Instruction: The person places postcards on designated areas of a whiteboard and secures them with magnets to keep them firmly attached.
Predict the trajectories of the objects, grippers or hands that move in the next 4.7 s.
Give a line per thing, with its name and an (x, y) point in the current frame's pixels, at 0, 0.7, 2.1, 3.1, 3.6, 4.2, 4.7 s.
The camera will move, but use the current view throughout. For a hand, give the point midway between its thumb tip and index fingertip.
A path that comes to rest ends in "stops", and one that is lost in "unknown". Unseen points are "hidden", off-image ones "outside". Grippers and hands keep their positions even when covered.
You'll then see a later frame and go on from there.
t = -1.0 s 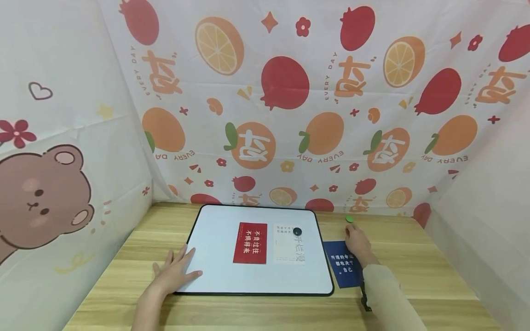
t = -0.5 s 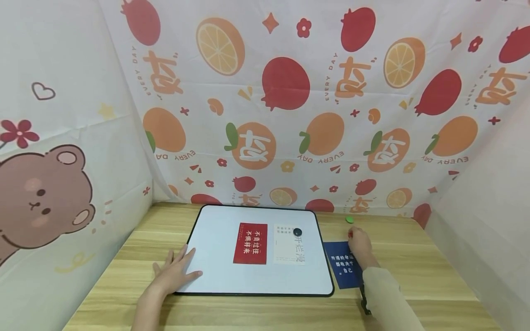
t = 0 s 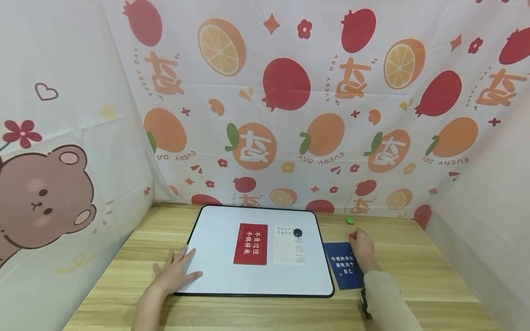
red round magnet: (353, 236) (354, 236) (345, 229) (334, 225) (329, 223) (323, 221) (316, 220)
right hand: (340, 240) (338, 239) (327, 230) (316, 227) (311, 225) (305, 222) (300, 222)

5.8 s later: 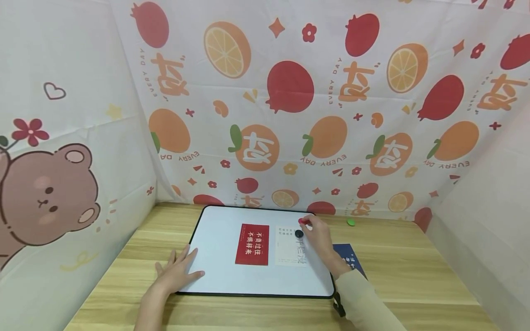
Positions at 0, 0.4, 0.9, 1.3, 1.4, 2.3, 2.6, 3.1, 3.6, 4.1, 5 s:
red round magnet: (304, 222) (297, 221) (291, 224) (284, 224) (283, 225) (273, 230) (271, 235) (268, 236) (267, 239) (266, 242) (266, 245)
right hand: (287, 224) (281, 225) (274, 227) (268, 228) (267, 228) (256, 234) (252, 239) (250, 241) (249, 245) (249, 248) (278, 226)

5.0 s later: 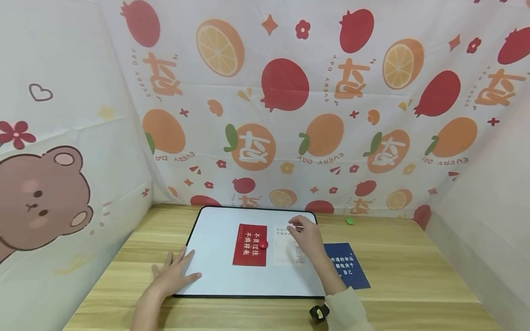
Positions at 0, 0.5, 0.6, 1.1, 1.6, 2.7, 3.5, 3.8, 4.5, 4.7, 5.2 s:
right hand: (275, 226) (294, 227) (296, 229) (312, 230) (336, 243) (341, 266) (344, 269) (347, 271) (357, 270) stops

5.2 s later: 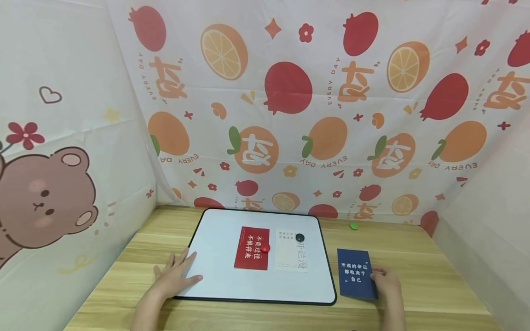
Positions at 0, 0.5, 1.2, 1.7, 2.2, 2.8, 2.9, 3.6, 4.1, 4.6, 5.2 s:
blue postcard with white text: (357, 273) (355, 268) (347, 262) (343, 260) (339, 259) (334, 255) (331, 255) (308, 245) (298, 241) (290, 241) (281, 241)
right hand: (361, 273) (361, 270) (352, 263) (348, 261) (343, 259) (338, 255) (335, 254) (311, 241) (302, 238) (293, 238) (284, 239)

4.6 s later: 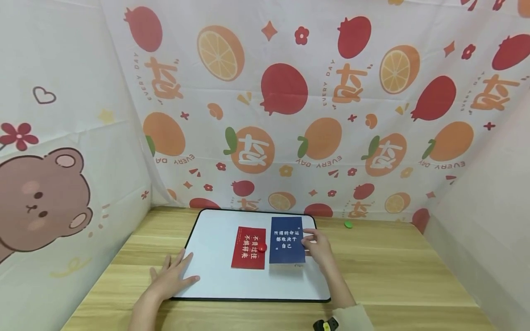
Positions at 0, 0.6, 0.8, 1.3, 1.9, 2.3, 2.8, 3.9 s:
blue postcard with white text: (287, 240) (278, 240) (274, 243) (267, 244) (260, 245) (256, 246) (251, 246) (247, 243)
right hand: (290, 237) (281, 238) (277, 240) (269, 240) (263, 242) (260, 243) (255, 242) (250, 241)

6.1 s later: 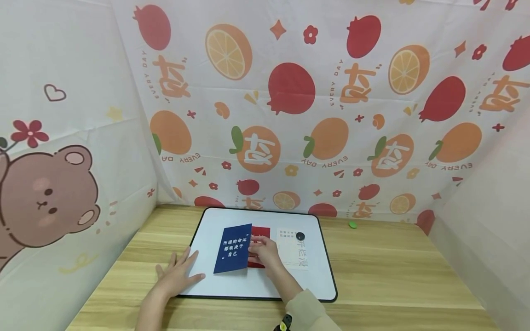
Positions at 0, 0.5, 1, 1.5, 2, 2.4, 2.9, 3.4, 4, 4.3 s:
blue postcard with white text: (234, 248) (232, 249) (230, 249) (228, 247) (223, 247) stops
right hand: (235, 243) (234, 243) (232, 242) (230, 243) (225, 243) stops

